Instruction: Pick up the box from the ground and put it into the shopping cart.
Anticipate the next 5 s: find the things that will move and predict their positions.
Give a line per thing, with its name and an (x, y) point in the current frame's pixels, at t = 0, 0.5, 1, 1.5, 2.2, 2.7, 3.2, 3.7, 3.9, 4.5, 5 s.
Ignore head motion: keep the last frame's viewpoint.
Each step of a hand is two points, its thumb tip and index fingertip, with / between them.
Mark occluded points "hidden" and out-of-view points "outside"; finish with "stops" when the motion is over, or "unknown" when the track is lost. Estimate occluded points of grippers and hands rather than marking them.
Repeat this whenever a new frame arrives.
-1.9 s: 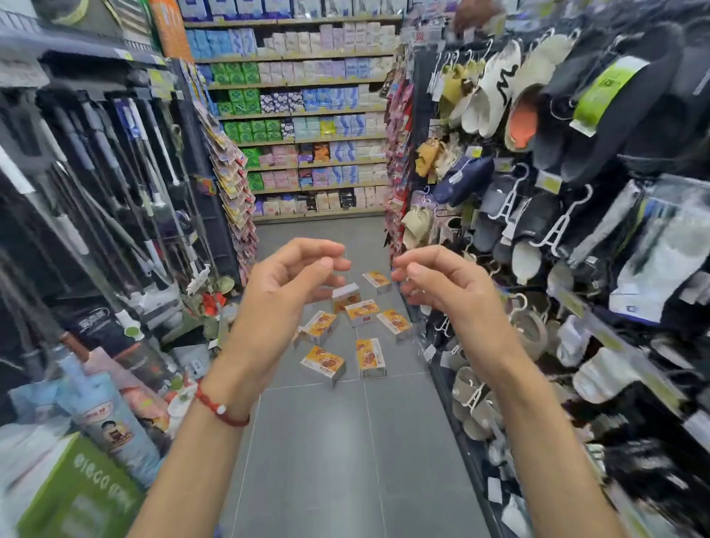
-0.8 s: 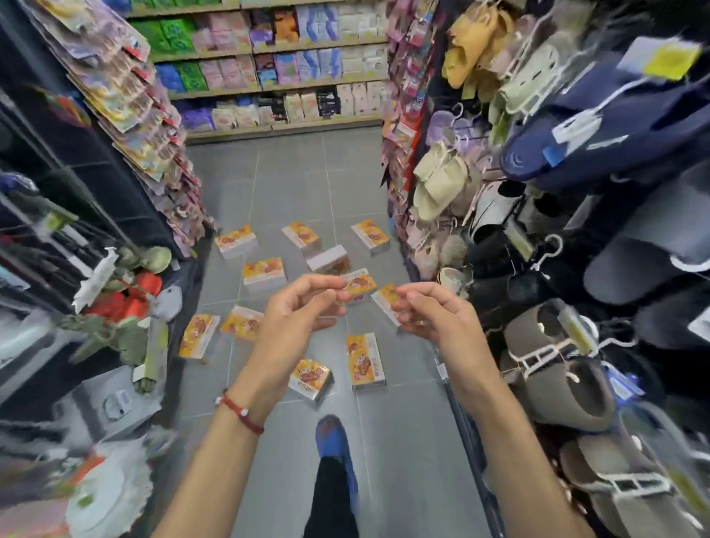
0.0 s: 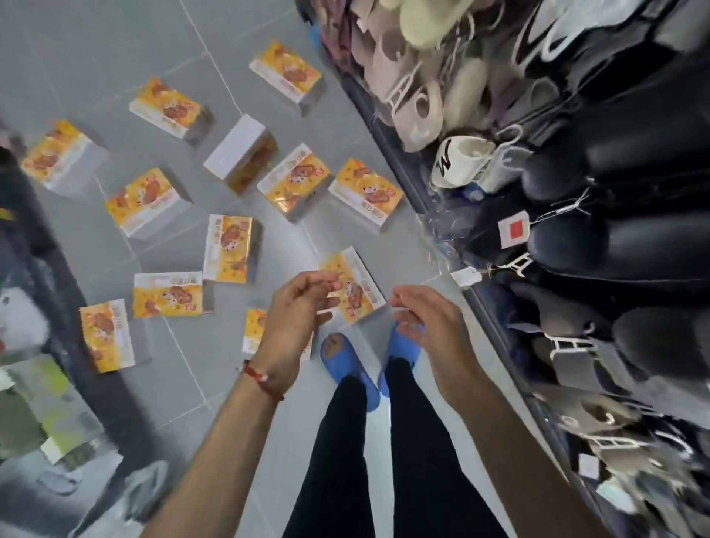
yellow and white snack box: (353, 285) (353, 285) (347, 284) (356, 283) (350, 290) (354, 302) (332, 321) (272, 387) (262, 429) outside outside
left hand: (324, 287)/(338, 277) (340, 294)/(346, 291) (341, 291)/(326, 294) (346, 293)/(338, 282) (340, 296)/(326, 309) (337, 307)/(328, 311) (293, 339)/(278, 355) (211, 428)/(156, 425) (198, 502)/(148, 499) outside outside
right hand: (400, 291)/(391, 295) (382, 308)/(379, 306) (370, 285)/(370, 281) (358, 296)/(364, 291) (346, 260)/(353, 256) (349, 274)/(369, 270) (341, 306)/(364, 281) (312, 391)/(315, 327) (299, 425)/(294, 352) outside outside

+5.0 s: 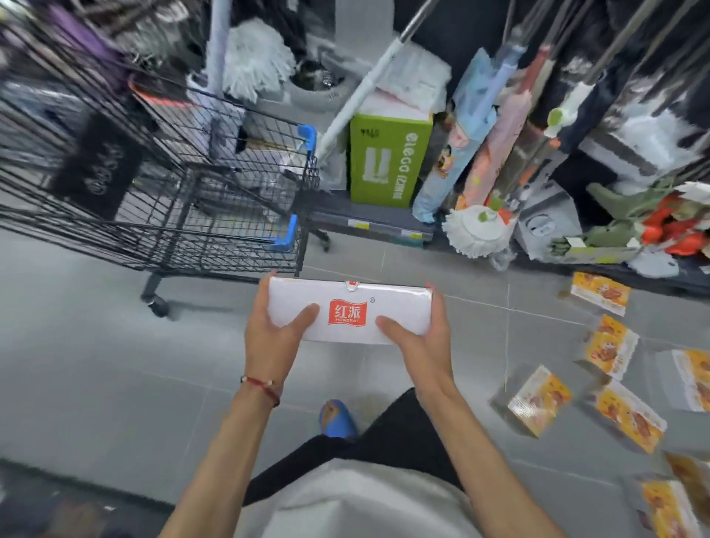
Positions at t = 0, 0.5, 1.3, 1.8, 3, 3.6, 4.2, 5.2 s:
yellow and white snack box: (349, 311) (194, 212) (125, 162) (147, 218) (150, 227) (150, 227) hidden hidden
left hand: (316, 307)/(279, 273) (157, 216)/(114, 189) (103, 164)/(89, 150) (126, 217)/(122, 205) (119, 182)/(127, 181) (218, 228)/(233, 223) (455, 292)/(467, 297) outside
right hand: (378, 324)/(414, 286) (233, 222)/(265, 180) (140, 168)/(180, 155) (166, 225)/(200, 217) (162, 196)/(171, 195) (245, 267)/(254, 256) (453, 374)/(463, 368) outside

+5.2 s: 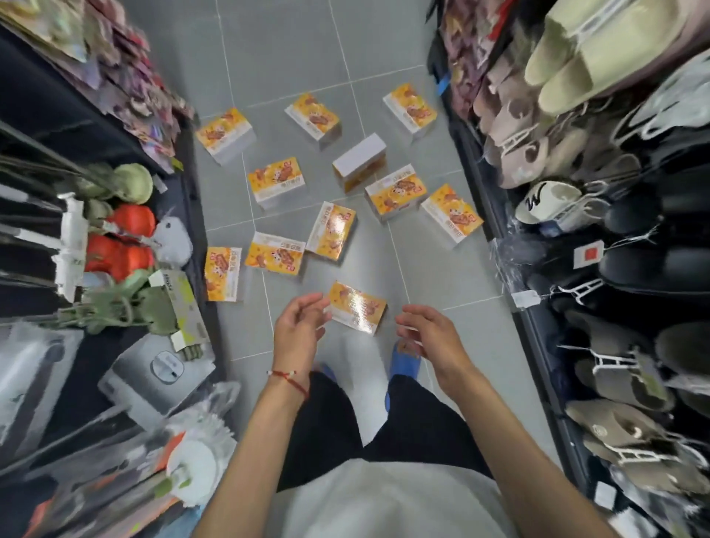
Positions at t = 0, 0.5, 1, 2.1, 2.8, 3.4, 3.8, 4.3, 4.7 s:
yellow and white snack box: (356, 306) (356, 306) (356, 306) (354, 308) (353, 322) (351, 326) (330, 311) (329, 369) outside
left hand: (321, 307)/(326, 298) (287, 263)/(292, 258) (305, 310)/(311, 312) (343, 282)/(338, 290) (329, 285)/(333, 301) (336, 265)/(326, 271) (309, 255)/(317, 236) (341, 305)/(359, 295) (421, 500)/(448, 492)
right hand: (403, 320)/(400, 311) (353, 303)/(357, 298) (355, 338)/(350, 334) (381, 302)/(375, 312) (385, 307)/(379, 322) (402, 321)/(406, 337) (370, 334)/(393, 329) (334, 419)/(377, 425) outside

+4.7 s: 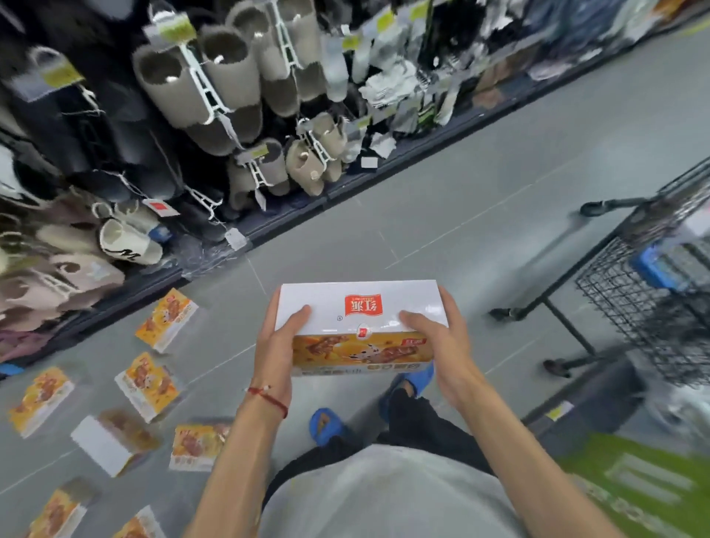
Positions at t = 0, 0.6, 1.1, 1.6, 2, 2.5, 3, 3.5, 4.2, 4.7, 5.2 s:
yellow and white snack box: (362, 326) (551, 183) (666, 64) outside outside outside outside outside stops
left hand: (310, 310)/(304, 289) (520, 150)/(512, 145) (646, 31)/(640, 31) outside outside outside outside outside outside outside (692, 178)/(692, 183)
right hand: (399, 315)/(418, 286) (586, 193)/(597, 193) (689, 91)/(704, 108) outside outside outside outside outside outside (709, 178)/outside (561, 146)/(559, 164)

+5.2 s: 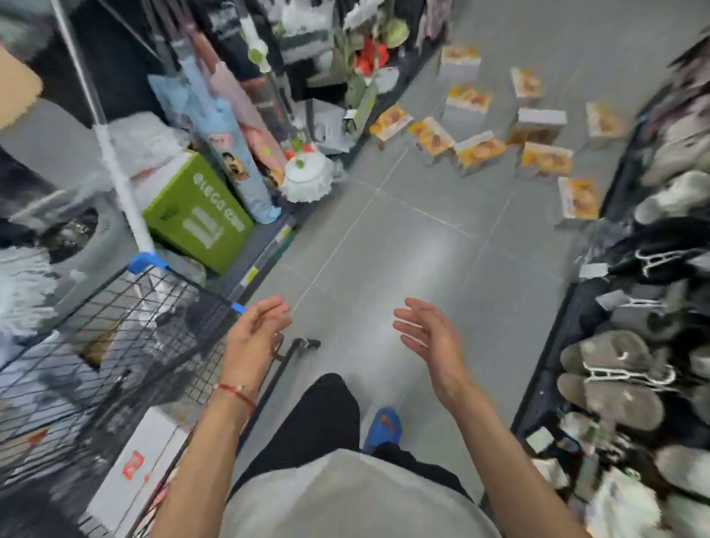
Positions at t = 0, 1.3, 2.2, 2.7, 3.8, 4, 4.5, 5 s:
yellow and white snack box: (480, 151) (480, 151) (480, 151) (480, 151) (488, 148) (485, 148) (483, 149) (490, 87)
left hand: (284, 317)/(287, 303) (539, 18)/(543, 15) (511, 51)/(516, 45) (485, 120)/(486, 123) (477, 140)/(466, 157) (474, 140)/(464, 155) (472, 145)/(456, 152) (474, 75)/(466, 91)
right hand: (415, 314)/(403, 306) (606, 30)/(600, 31) (555, 51)/(549, 58) (515, 122)/(517, 121) (500, 130)/(505, 151) (497, 130)/(502, 150) (493, 141)/(500, 139) (502, 67)/(505, 77)

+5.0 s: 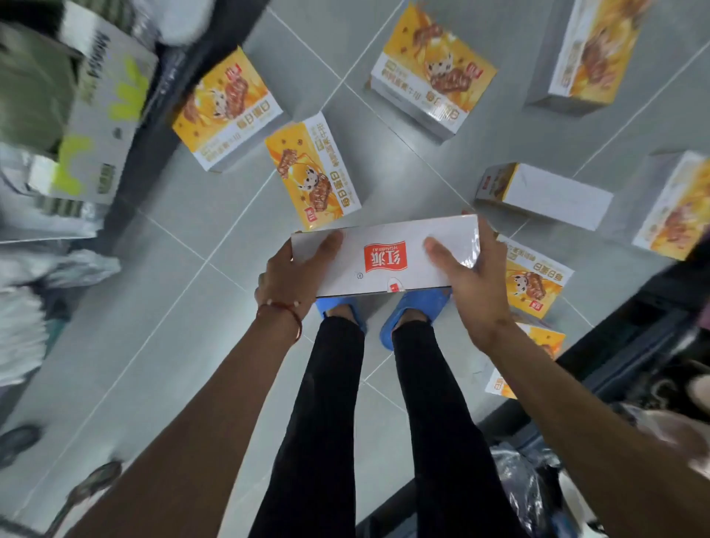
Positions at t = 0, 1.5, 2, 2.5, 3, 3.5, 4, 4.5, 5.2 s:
yellow and white snack box: (385, 256) hidden outside outside outside outside outside outside outside

